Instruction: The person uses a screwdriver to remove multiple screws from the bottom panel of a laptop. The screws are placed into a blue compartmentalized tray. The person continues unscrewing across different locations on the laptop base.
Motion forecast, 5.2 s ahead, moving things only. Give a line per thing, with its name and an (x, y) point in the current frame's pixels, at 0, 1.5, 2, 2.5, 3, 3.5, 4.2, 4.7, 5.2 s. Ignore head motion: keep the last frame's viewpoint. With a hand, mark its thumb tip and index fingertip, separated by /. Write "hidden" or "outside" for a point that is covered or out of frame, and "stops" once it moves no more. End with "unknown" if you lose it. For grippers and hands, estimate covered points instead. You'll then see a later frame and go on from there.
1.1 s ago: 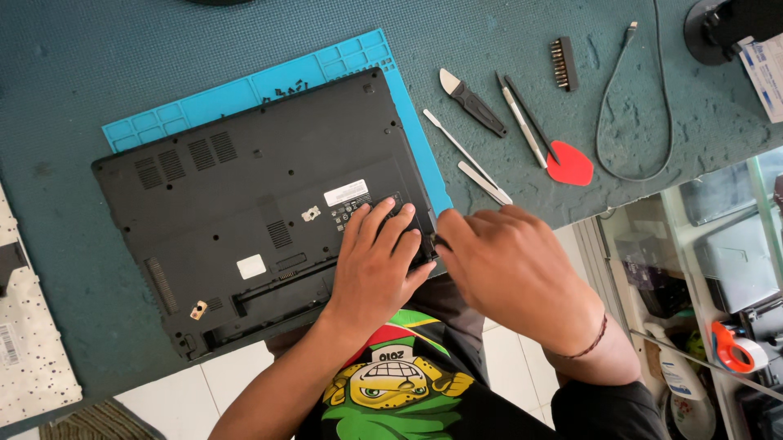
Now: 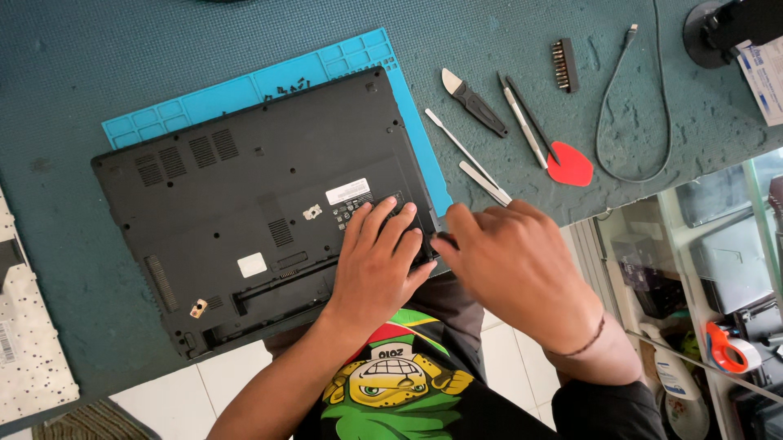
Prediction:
black screwdriver with red ring: (445, 241) (443, 240) (446, 238) (449, 236) (451, 250) (403, 265) (294, 311) (234, 326) (162, 343)
left hand: (431, 258)/(415, 239) (431, 257)/(413, 240) (432, 258)/(414, 240) (438, 266)/(416, 229) (391, 271)/(381, 256) (307, 292)/(311, 289) (225, 367)/(194, 374) (155, 390)/(135, 406) (145, 393)/(74, 382)
right hand: (438, 241)/(473, 243) (448, 240)/(469, 244) (445, 236)/(474, 243) (442, 240)/(474, 235) (445, 258)/(450, 241) (399, 265)/(408, 254) (295, 308)/(312, 285) (216, 299)/(263, 326) (160, 355)/(154, 333)

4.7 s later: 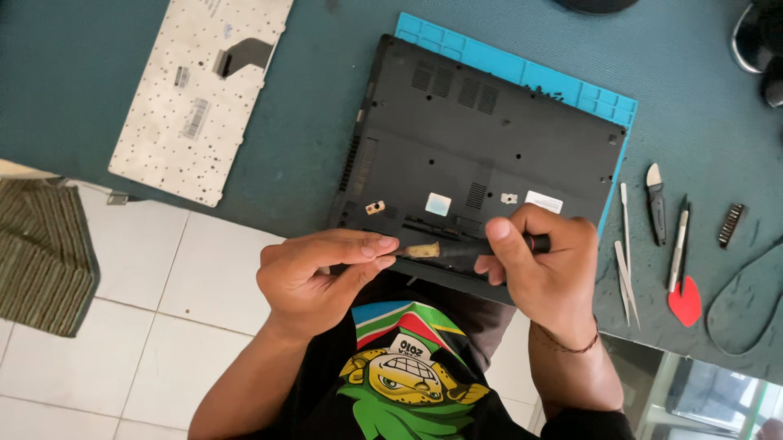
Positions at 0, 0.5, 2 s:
black screwdriver with red ring: (475, 248) (426, 221) (320, 229)
left hand: (392, 254)/(375, 255) (362, 249)/(330, 200) (352, 249)/(345, 186)
right hand: (489, 218)/(493, 264) (413, 229)/(427, 209) (308, 238)/(361, 253)

